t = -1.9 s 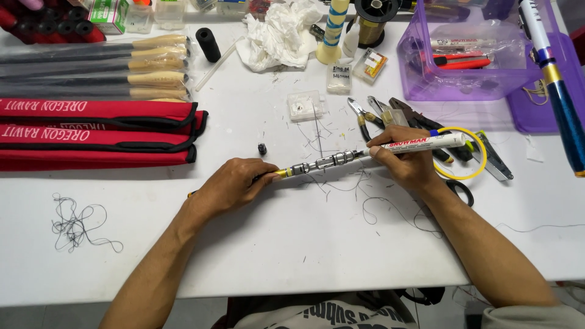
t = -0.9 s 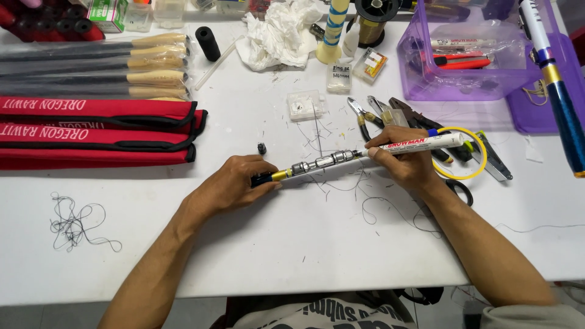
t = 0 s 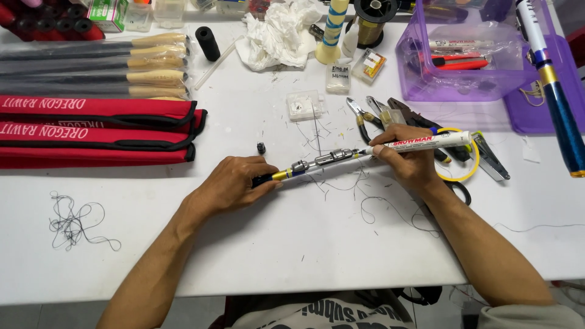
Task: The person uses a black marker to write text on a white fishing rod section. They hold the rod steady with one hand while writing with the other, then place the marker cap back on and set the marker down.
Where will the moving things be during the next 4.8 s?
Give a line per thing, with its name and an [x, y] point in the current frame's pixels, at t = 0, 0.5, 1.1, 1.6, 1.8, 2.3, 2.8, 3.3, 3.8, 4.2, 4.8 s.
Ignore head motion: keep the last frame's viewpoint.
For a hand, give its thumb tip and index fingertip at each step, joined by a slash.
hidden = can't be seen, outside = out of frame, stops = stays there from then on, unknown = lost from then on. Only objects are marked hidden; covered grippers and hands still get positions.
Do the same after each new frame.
white Snowman marker with black tip: [416, 143] [416, 143] [412, 139] [423, 137] [438, 138] [443, 145] [418, 157] stops
right hand: [374, 145]/[371, 148] [375, 145]/[372, 148] [372, 142]/[368, 143] [382, 138]/[376, 137] [391, 141]/[384, 139] [398, 147]/[391, 143] [377, 157]/[373, 157] stops

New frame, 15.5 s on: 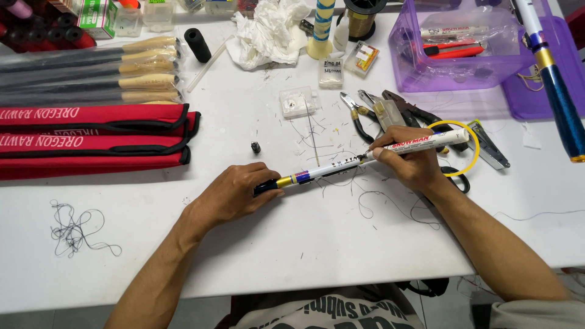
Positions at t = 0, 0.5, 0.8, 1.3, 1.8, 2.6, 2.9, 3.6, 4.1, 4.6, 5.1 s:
white and blue fishing rod with metal reel seat: [333, 167] [333, 167] [333, 167] [334, 168] [334, 167] [334, 167] [333, 167] [334, 168] [334, 167] [351, 130] [362, 122]
white Snowman marker with black tip: [416, 144] [415, 143] [415, 144] [416, 145] [415, 144] [414, 144] [414, 145] [416, 143] [420, 143] [577, 188] [419, 186]
left hand: [277, 192]/[279, 179] [277, 192]/[279, 179] [277, 191]/[279, 179] [277, 192]/[279, 180] [278, 191]/[280, 180] [279, 190]/[280, 181] [279, 190]/[280, 180] [279, 190]/[280, 180] [279, 189]/[280, 181] [283, 181]/[283, 175] [304, 193]/[305, 179]
right hand: [374, 148]/[372, 152] [374, 149]/[374, 153] [374, 149]/[374, 154] [374, 149]/[373, 152] [371, 149]/[371, 151] [372, 146]/[372, 151] [373, 146]/[373, 152] [373, 149]/[375, 155] [378, 148]/[375, 150] [584, 159]/[568, 131] [403, 163]/[395, 148]

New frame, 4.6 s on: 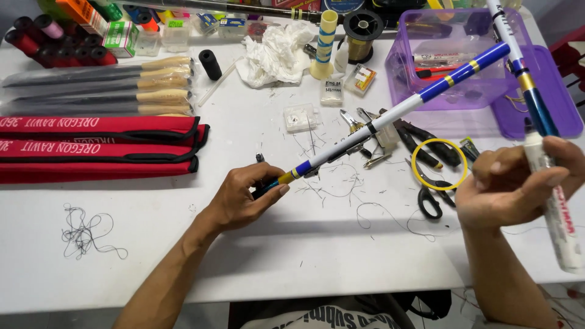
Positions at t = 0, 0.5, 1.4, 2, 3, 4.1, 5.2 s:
white and blue fishing rod with metal reel seat: [349, 143] [359, 135] [288, 101] [311, 141] [317, 174] [312, 176] [313, 176]
white Snowman marker with black tip: [553, 196] [411, 194] [377, 196] [437, 163] [442, 154] [419, 169] [411, 168]
left hand: [286, 188]/[285, 183] [305, 199]/[306, 186] [300, 184]/[306, 164] [292, 207]/[288, 193] [267, 187]/[268, 176] stops
right hand: [556, 169]/[543, 146] [397, 172]/[389, 159] [339, 201]/[356, 173] [398, 169]/[429, 150] [436, 143]/[406, 121] [382, 163]/[377, 155] [370, 164]/[368, 165]

